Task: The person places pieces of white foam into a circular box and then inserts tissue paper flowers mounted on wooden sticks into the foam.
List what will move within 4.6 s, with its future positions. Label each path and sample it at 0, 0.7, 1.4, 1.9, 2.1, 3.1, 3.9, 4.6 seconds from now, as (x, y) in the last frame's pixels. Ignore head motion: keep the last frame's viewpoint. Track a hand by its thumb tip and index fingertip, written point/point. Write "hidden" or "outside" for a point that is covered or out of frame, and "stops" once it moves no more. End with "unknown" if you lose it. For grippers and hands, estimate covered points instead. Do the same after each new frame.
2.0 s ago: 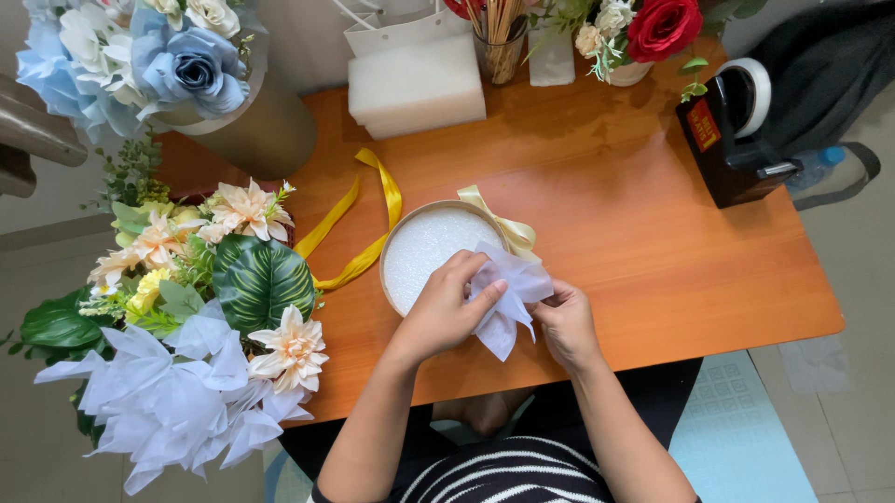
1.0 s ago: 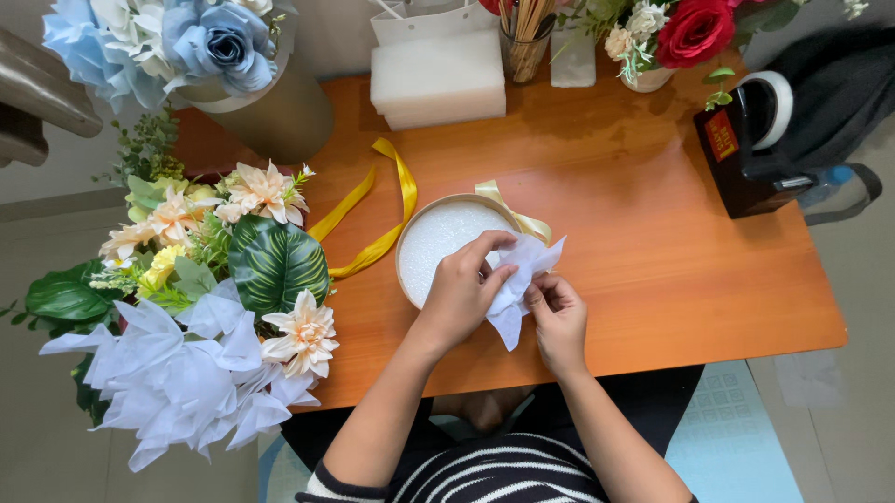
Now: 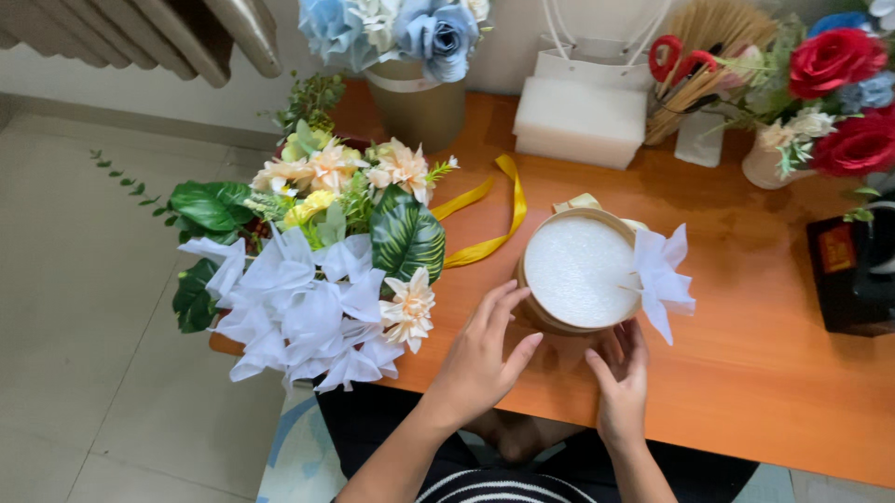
white tissue paper flower on stick: hidden (307, 292) (542, 376) (621, 382) (621, 385) (594, 395) (603, 398) (590, 390)
left hand: (536, 338)/(528, 291) (345, 328)/(343, 319) (523, 415)/(521, 404) (632, 397)/(628, 379) (623, 390)/(639, 384) (600, 390)/(611, 417) (594, 397)/(612, 389) (568, 389)/(568, 369)
right hand: (593, 354)/(630, 317) (540, 365)/(539, 356) (577, 408)/(561, 354) (606, 389)/(601, 405) (603, 388)/(600, 370) (616, 388)/(607, 388) (580, 383)/(601, 366) (600, 393)/(645, 356)

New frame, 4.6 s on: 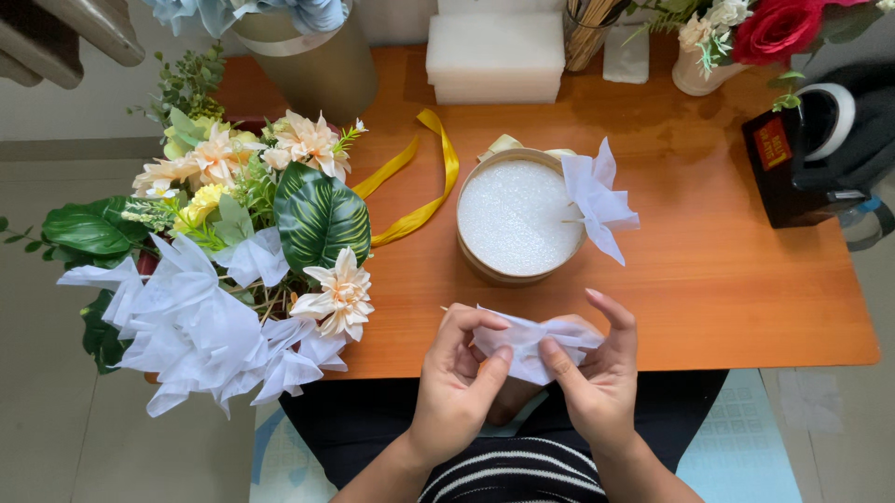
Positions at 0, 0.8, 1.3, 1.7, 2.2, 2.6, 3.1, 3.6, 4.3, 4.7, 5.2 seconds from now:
round box with white foam and cream bow: (520, 215) (520, 215) (520, 215) (520, 215) (520, 215) (520, 215) (510, 225) (505, 239) stops
white tissue paper flower on stick: (534, 345) (522, 348) (595, 386) (618, 408) (667, 356) (658, 279) (662, 247) (651, 269) (645, 278) (646, 277) (631, 281)
left hand: (509, 350)/(505, 330) (504, 375)/(500, 333) (593, 398)/(582, 376) (650, 411)/(631, 391) (659, 319)/(650, 251) (558, 218)/(567, 212) (557, 247)/(560, 232) (558, 253)/(562, 249) (560, 246)/(556, 248) stops
right hand: (549, 345)/(588, 296) (560, 358)/(550, 291) (641, 373)/(588, 347) (637, 371)/(607, 354) (650, 327)/(621, 310) (589, 262)/(596, 259) (607, 244)/(609, 243) (594, 259)/(610, 257) (584, 266)/(622, 254) (589, 266)/(619, 258) (587, 286)/(623, 270)

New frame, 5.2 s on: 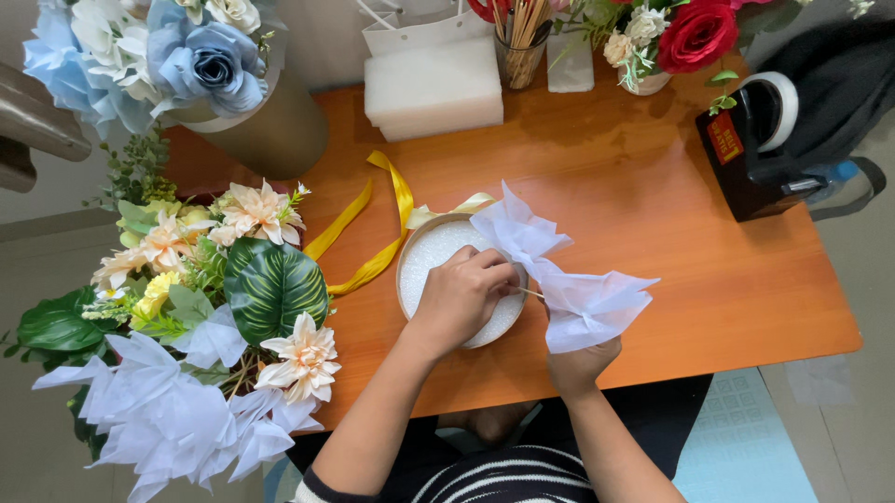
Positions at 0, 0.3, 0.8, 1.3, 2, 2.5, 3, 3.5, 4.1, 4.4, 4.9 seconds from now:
white tissue paper flower on stick: (592, 307) (590, 307) (584, 296) (569, 294) (558, 283) (553, 289) (553, 286) (545, 281) (543, 281) (545, 282) (557, 294)
left hand: (513, 285)/(507, 289) (525, 289)/(518, 290) (517, 282)/(519, 286) (515, 283)/(517, 290) (509, 284)/(511, 287) (504, 282)/(508, 292) (504, 283)/(511, 289) (498, 279)/(505, 284) (496, 282)/(510, 286) (501, 290)/(513, 285) (555, 273)/(549, 283)
right hand: (557, 310)/(589, 291) (527, 295)/(553, 294) (540, 297)/(572, 287) (530, 310)/(539, 307) (527, 300)/(535, 295) (532, 299)/(549, 288) (521, 290)/(534, 287) (523, 294)/(534, 303) (521, 294)/(531, 300) (522, 294)/(538, 282) (567, 293)/(565, 269)

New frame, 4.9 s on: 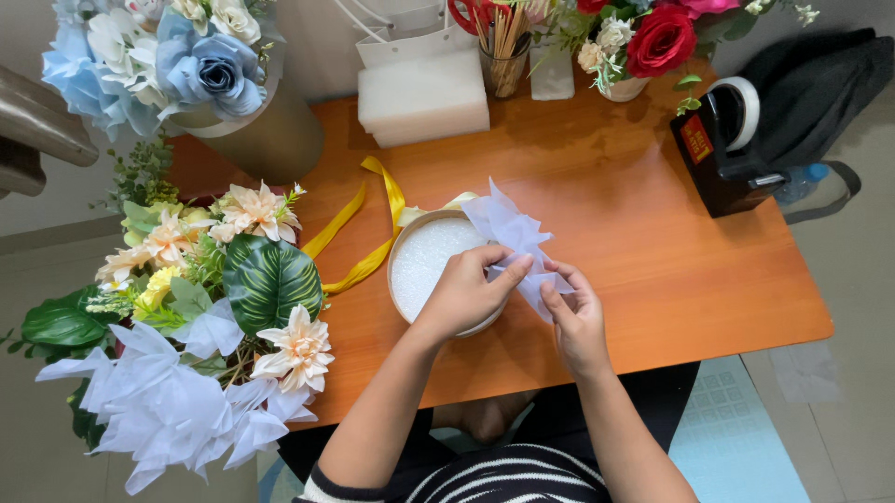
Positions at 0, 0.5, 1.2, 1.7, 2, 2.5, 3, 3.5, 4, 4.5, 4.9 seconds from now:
left hand: (530, 258)/(527, 271) (494, 269)/(493, 254) (490, 287)/(505, 261) (500, 272)/(511, 261) (496, 276)/(503, 266) (513, 272)/(496, 192) (534, 275)/(516, 233) (485, 231)/(509, 193) (494, 287)/(495, 253) (504, 266)/(492, 252) (519, 277)/(500, 242)
right hand: (546, 281)/(545, 260) (518, 294)/(546, 276) (542, 263)/(537, 269) (541, 264)/(534, 269) (536, 263)/(530, 272) (547, 225)/(526, 208) (533, 216)/(509, 233) (525, 225)/(520, 220) (550, 273)/(552, 265) (531, 258)/(513, 248) (528, 272)/(541, 263)

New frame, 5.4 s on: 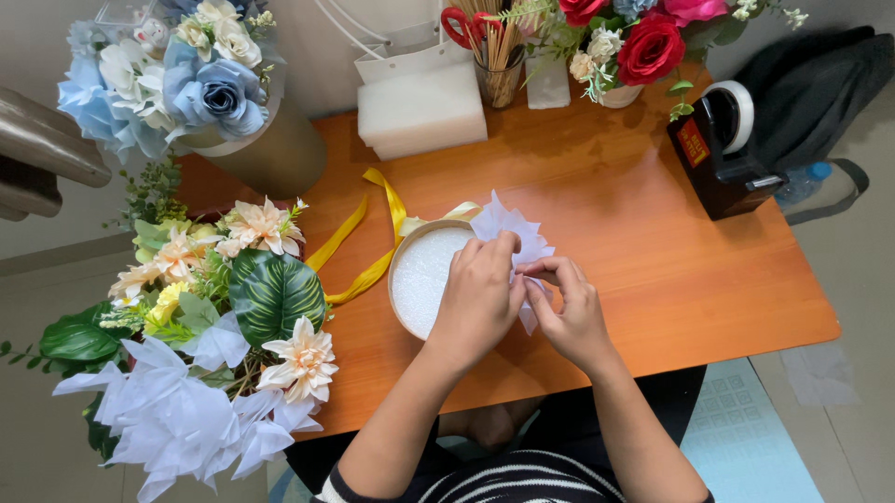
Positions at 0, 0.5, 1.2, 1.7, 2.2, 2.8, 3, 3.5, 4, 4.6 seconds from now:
white tissue paper flower on stick: (526, 286) (516, 286) (516, 283) (519, 284) (518, 284) (521, 282) (520, 279) (520, 279) (512, 268) (507, 281)
left hand: (514, 279)/(517, 252) (483, 259)/(498, 254) (507, 269)/(504, 266) (504, 272)/(497, 246) (501, 278)/(503, 250) (505, 273)/(506, 222) (466, 257)/(438, 203) (485, 278)/(486, 248) (485, 252)/(480, 235) (512, 231)/(508, 229)
right hand: (527, 283)/(528, 275) (514, 294)/(513, 269) (517, 284)/(524, 258) (526, 279)/(525, 260) (521, 272)/(527, 256) (508, 272)/(496, 249) (586, 253)/(577, 218) (485, 344)/(490, 318) (487, 253)/(504, 238) (496, 266)/(499, 262)

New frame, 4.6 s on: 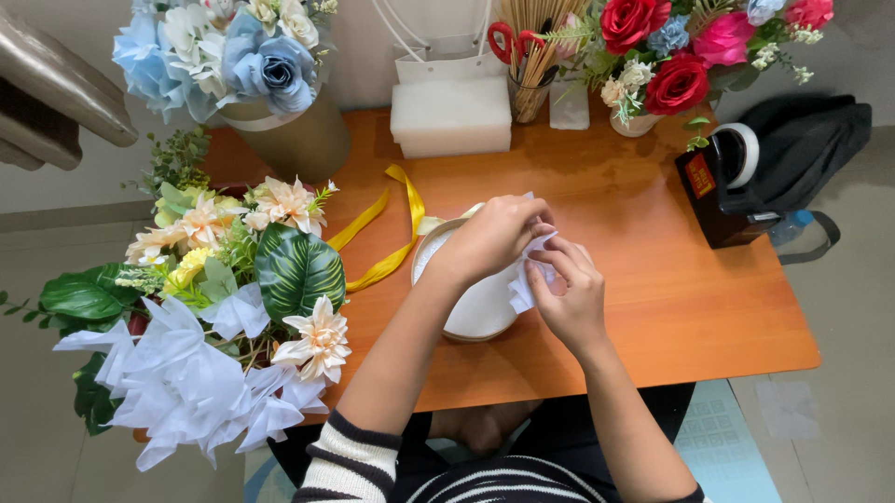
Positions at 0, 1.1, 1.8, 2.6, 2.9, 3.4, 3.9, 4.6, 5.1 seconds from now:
white tissue paper flower on stick: (533, 279) (543, 274) (546, 275) (549, 268) stops
white tissue paper flower on stick: hidden hidden hidden (189, 334) (172, 330) (295, 368) (490, 344) (538, 360) (626, 348)
left hand: (548, 229)/(543, 228) (517, 276)/(513, 253) (539, 248)/(533, 237) (230, 345)/(236, 310) (201, 331)/(198, 334) (300, 382)/(297, 376) (516, 394)/(507, 349) (529, 367)/(528, 345) (530, 367)/(530, 338)
right hand: (528, 262)/(531, 259) (577, 273)/(568, 258) (536, 286)/(549, 260) (584, 307)/(584, 300) (591, 321)/(592, 315) (468, 400)/(465, 373) (502, 371)/(504, 377) (533, 344)/(531, 335) (571, 338)/(576, 333)

